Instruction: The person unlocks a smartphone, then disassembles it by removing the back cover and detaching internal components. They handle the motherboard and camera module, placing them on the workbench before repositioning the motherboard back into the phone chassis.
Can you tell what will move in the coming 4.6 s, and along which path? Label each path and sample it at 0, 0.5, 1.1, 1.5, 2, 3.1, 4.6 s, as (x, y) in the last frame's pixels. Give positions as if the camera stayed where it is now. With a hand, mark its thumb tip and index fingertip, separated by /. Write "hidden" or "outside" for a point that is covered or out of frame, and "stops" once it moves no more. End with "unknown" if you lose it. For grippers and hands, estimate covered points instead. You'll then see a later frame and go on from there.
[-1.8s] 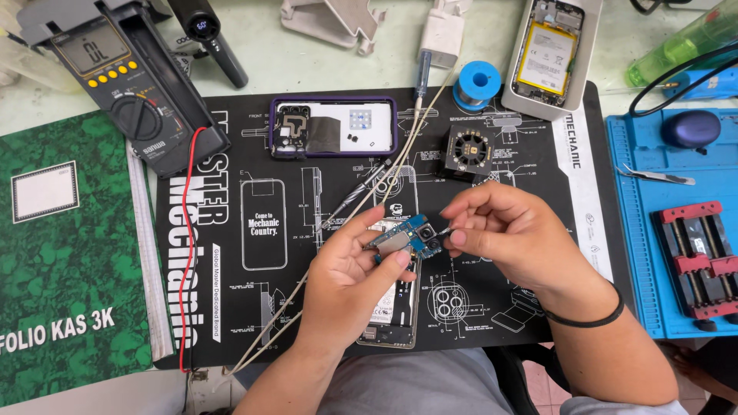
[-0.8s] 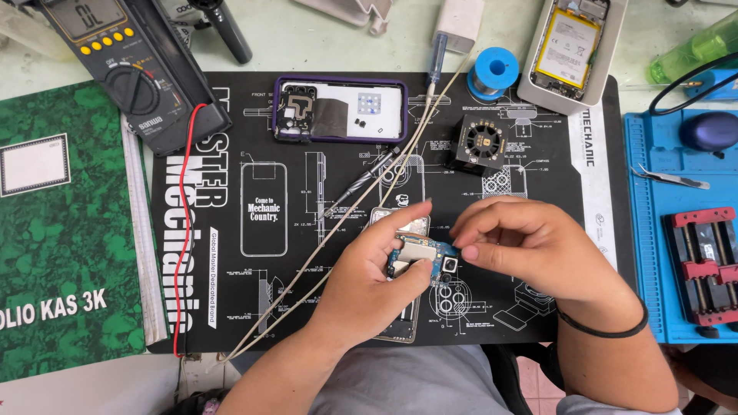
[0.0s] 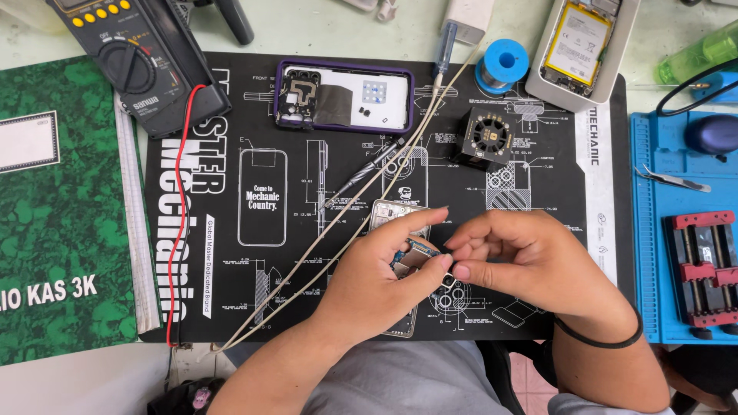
left hand: (447, 265)/(446, 214) (445, 264)/(440, 232) (447, 262)/(438, 248) (444, 260)/(435, 247) (433, 250)/(434, 240) (442, 263)/(418, 255) (404, 249)/(387, 227)
right hand: (464, 272)/(456, 250) (468, 273)/(459, 249) (472, 266)/(464, 243) (467, 267)/(465, 250) (466, 265)/(467, 247) (467, 274)/(469, 254) (448, 234)/(442, 221)

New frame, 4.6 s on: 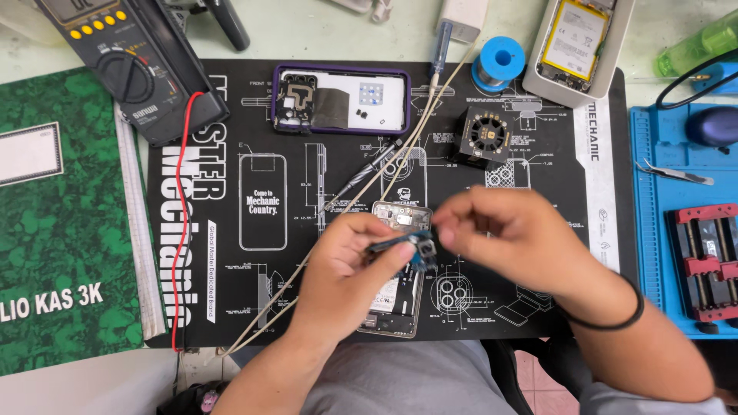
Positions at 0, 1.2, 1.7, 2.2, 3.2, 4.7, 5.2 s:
blue phone motherboard: (409, 246) (391, 229) (387, 229) (399, 234) (403, 245) (408, 246) (411, 248)
left hand: (405, 250)/(388, 228) (386, 236)/(378, 195) (392, 239)/(390, 203) (393, 244)/(390, 213) (398, 261)/(394, 220) (399, 265)/(361, 200) (402, 264)/(360, 200)
right hand: (449, 233)/(443, 220) (417, 233)/(416, 211) (406, 246)/(399, 218) (416, 246)/(429, 211) (418, 259)/(425, 247) (418, 266)/(427, 253) (423, 262)/(438, 238)

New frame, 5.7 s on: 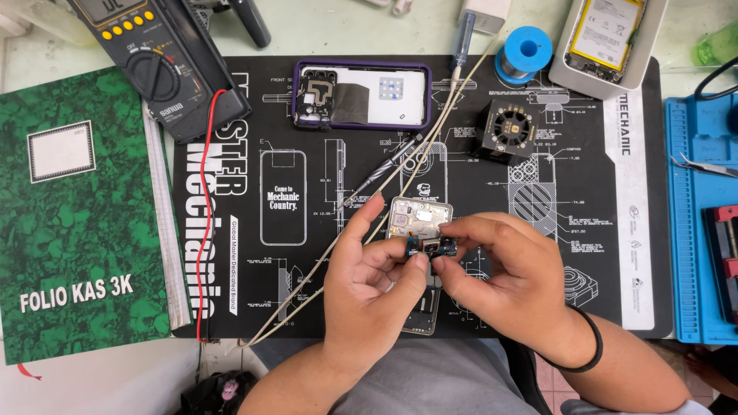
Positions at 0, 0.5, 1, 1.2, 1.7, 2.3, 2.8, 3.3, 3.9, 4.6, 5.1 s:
blue phone motherboard: (431, 247) (439, 238) (446, 232) (446, 231) (453, 229) (454, 231) (431, 236) (423, 240) (327, 227) (364, 245) (374, 244)
black motherboard cover with gray foil flap: (333, 99) (333, 99) (333, 99) (333, 99) (333, 99) (333, 99) (333, 99) (333, 99) (333, 99) (335, 101) (340, 60)
left hand: (420, 263)/(379, 198) (422, 261)/(378, 196) (429, 258)/(377, 206) (430, 258)/(380, 207) (437, 260)/(404, 212) (438, 260)/(408, 216) (416, 247)/(382, 201) (412, 256)/(370, 204) (315, 232)/(267, 195) (352, 245)/(318, 210) (361, 249)/(328, 211)
right hand: (440, 265)/(451, 228) (448, 258)/(452, 213) (445, 247)/(448, 231) (445, 244)/(447, 230) (451, 242)/(449, 228) (451, 246)/(447, 231) (441, 254)/(439, 244) (435, 261)/(432, 249) (528, 176)/(524, 166) (372, 136)/(367, 85) (370, 55)/(366, 49)

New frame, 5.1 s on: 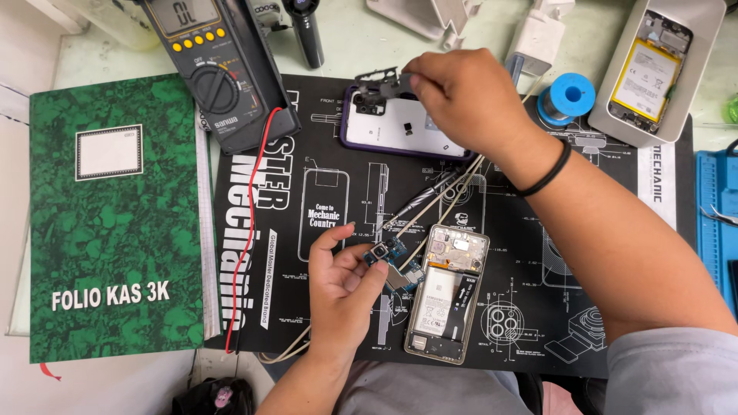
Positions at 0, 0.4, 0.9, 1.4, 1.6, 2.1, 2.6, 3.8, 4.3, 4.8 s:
blue phone motherboard: (394, 264) (405, 258) (428, 229) (452, 238) (453, 238) (457, 241) (390, 223) (401, 238) (424, 241) (399, 222)
black motherboard cover with gray foil flap: (386, 85) (343, 179) (355, 185) stops
left hand: (382, 267)/(351, 227) (390, 266)/(352, 227) (412, 256)/(370, 216) (437, 266)/(400, 220) (440, 265)/(407, 222) (443, 266)/(413, 224) (376, 237)/(383, 231) (386, 248)/(390, 236) (407, 251)/(410, 238) (384, 236)/(384, 225)
right hand: (411, 81)/(406, 74) (372, 173)/(364, 158) (440, 241)/(428, 223) (447, 253)/(446, 238) (453, 250)/(457, 240) (456, 252)/(457, 244) (430, 187)/(418, 179) (456, 236)/(446, 217) (456, 228)/(453, 219) (505, 268)/(502, 255)

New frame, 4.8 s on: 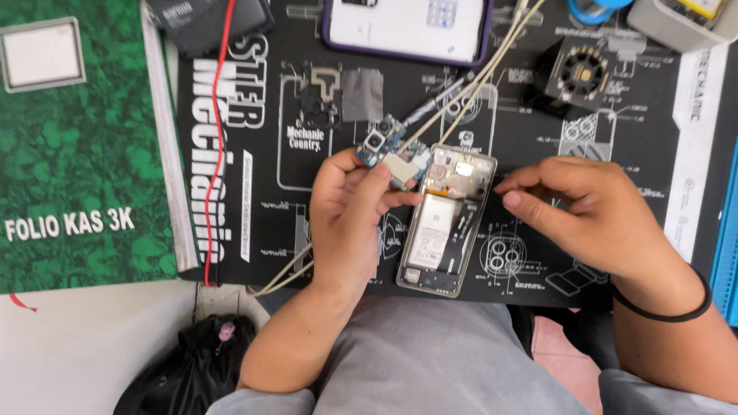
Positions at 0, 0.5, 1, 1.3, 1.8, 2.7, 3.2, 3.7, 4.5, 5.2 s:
blue phone motherboard: (394, 153) (376, 155) (359, 158) (319, 180) (265, 255) (301, 261) (293, 275) (293, 277) (288, 284) (259, 293)
left hand: (378, 169)/(377, 156) (358, 172)/(357, 157) (341, 178)/(338, 160) (301, 202)/(298, 185) (255, 278)/(247, 262) (290, 280)/(287, 265) (284, 296)/(279, 281) (285, 295)/(281, 281) (280, 304)/(276, 289) (254, 308)/(247, 299)
right hand: (509, 203)/(506, 190) (548, 217)/(538, 204) (591, 224)/(577, 216) (499, 366)/(496, 364) (415, 238)/(419, 215) (405, 219)/(409, 194) (400, 217)/(409, 185) (395, 197)/(409, 173) (414, 203)/(422, 182) (421, 248)/(411, 244)

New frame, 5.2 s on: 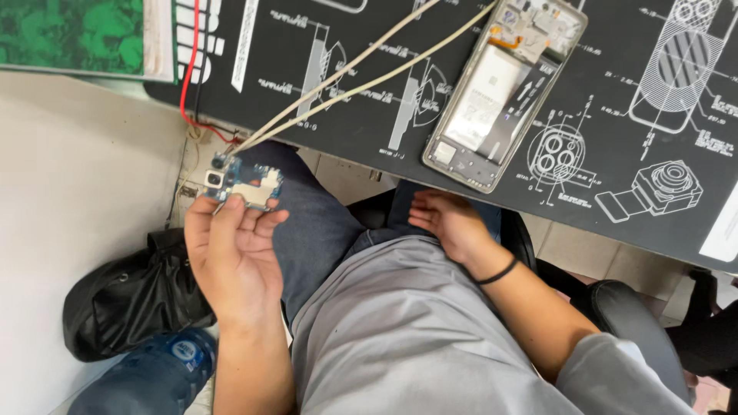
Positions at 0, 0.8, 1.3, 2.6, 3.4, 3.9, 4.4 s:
blue phone motherboard: (242, 184) (236, 181) (244, 209) (289, 269) (399, 377) (314, 252) (280, 224)
small black camera module: hidden hidden hidden (340, 228) (360, 225) (373, 224) hidden
left hand: (234, 200)/(228, 189) (227, 199)/(219, 190) (236, 224)/(233, 217) (283, 277)/(283, 274) (396, 378)/(398, 374) (315, 263)/(314, 260) (269, 235)/(257, 222)
right hand: (424, 194)/(413, 190) (449, 182)/(452, 159) (465, 180)/(463, 176) (355, 235)/(363, 226) (356, 224)/(358, 214) (362, 227)/(370, 221) (379, 245)/(370, 242)

